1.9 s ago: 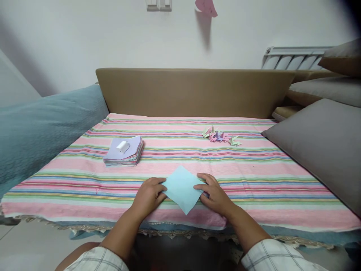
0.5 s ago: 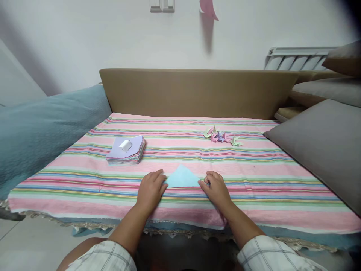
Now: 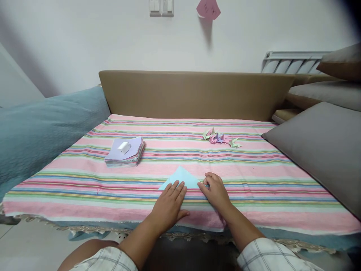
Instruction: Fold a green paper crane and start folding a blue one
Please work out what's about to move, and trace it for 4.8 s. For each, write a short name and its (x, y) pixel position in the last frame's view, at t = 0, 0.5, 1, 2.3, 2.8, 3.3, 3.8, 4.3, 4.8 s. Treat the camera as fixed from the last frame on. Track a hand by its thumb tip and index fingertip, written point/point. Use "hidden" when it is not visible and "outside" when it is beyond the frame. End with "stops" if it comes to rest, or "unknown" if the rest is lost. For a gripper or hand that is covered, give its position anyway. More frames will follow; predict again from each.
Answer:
left hand: (189, 213)/(189, 188) (189, 213)/(188, 189) (190, 205)/(187, 189) (190, 197)/(187, 180) (190, 197)/(187, 179) unknown
right hand: (200, 183)/(205, 187) (201, 183)/(205, 188) (198, 180)/(201, 185) (192, 178)/(193, 177) (192, 179)/(188, 177) (192, 179)/(188, 178) (195, 182)/(188, 180) (188, 193)/(180, 186) (192, 190)/(187, 190)

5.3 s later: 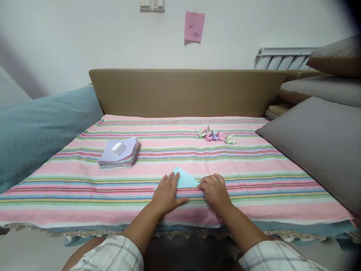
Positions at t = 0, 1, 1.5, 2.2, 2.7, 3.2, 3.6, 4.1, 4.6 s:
light blue origami paper: (182, 179) (183, 177) (180, 179) (176, 180) (178, 179) (178, 179) (178, 180) (180, 187) (179, 182)
left hand: (188, 201)/(181, 175) (186, 202)/(185, 183) (181, 202)/(178, 191) (157, 191)/(152, 195) (161, 191)/(159, 179) (159, 191)/(160, 185) (160, 192)/(159, 193) (159, 196)/(162, 192) (163, 193)/(163, 193)
right hand: (204, 186)/(198, 189) (195, 195)/(185, 188) (194, 194)/(187, 190) (194, 193)/(187, 191) (197, 187)/(196, 177) (197, 187)/(195, 178) (198, 188)/(196, 184) (204, 187)/(195, 188) (201, 186)/(197, 186)

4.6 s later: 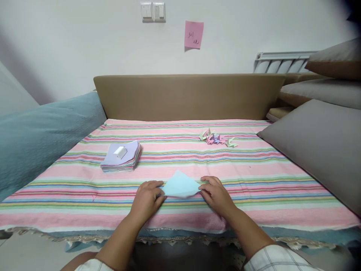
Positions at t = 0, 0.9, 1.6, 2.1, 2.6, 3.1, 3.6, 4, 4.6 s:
light blue origami paper: (180, 186) (180, 190) (180, 189) (181, 190) (184, 196) (187, 189) (187, 187) stops
left hand: (164, 196)/(165, 196) (169, 182)/(165, 186) (175, 191)/(172, 183) (176, 196)/(174, 193) (177, 210)/(179, 199) (183, 208)/(182, 199) (182, 210)/(182, 198) (182, 208)/(179, 192) (182, 206)/(180, 182)
right hand: (203, 190)/(199, 190) (188, 196)/(183, 189) (186, 197)/(182, 188) (186, 197)/(182, 188) (188, 196)/(186, 194) (194, 190)/(190, 191) (191, 192)/(185, 188) (187, 194)/(182, 187) (185, 196)/(182, 188)

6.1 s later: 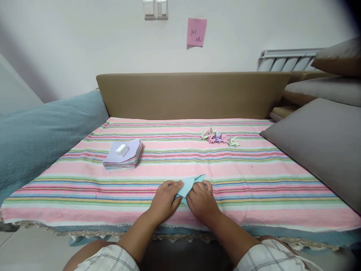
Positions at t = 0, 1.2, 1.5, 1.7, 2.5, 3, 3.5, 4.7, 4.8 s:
left hand: (179, 197)/(185, 182) (177, 201)/(184, 188) (176, 201)/(181, 193) (180, 203)/(185, 191) (175, 192)/(179, 185) (177, 187)/(177, 180) (177, 187)/(178, 177) (178, 191)/(182, 183) (179, 192)/(183, 184)
right hand: (187, 195)/(186, 195) (191, 198)/(186, 199) (190, 198)/(186, 200) (191, 198)/(186, 200) (195, 190)/(199, 169) (197, 179)/(199, 170) (195, 183)/(191, 177) (197, 195)/(187, 189) (196, 194)/(188, 193)

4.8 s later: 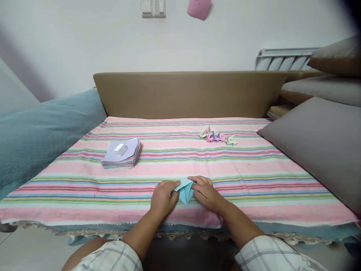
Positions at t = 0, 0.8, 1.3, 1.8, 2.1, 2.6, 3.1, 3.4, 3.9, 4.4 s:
left hand: (177, 190)/(181, 182) (179, 200)/(189, 188) (181, 201)/(190, 191) (182, 203)/(190, 193) (181, 204)/(189, 197) (180, 206)/(189, 199) (189, 213)/(190, 188) stops
right hand: (194, 192)/(186, 191) (191, 195)/(187, 190) (193, 195)/(191, 186) (201, 191)/(190, 187) (198, 190)/(191, 188) (194, 189)/(189, 183) (193, 189)/(188, 181) (192, 188)/(184, 180) (197, 190)/(189, 186) (202, 188)/(197, 191)

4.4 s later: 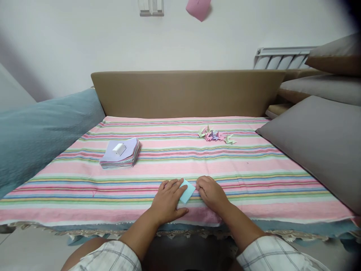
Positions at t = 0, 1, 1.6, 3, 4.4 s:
light blue origami paper: (187, 190) (182, 191) (183, 193) (181, 189) (175, 189)
left hand: (188, 213)/(189, 188) (178, 221)/(180, 197) (174, 199)/(185, 184) (183, 202)/(186, 202) (166, 189)/(169, 190)
right hand: (201, 187)/(196, 190) (188, 186)/(181, 179) (188, 188)/(181, 178) (189, 186)/(180, 177) (182, 192)/(180, 185)

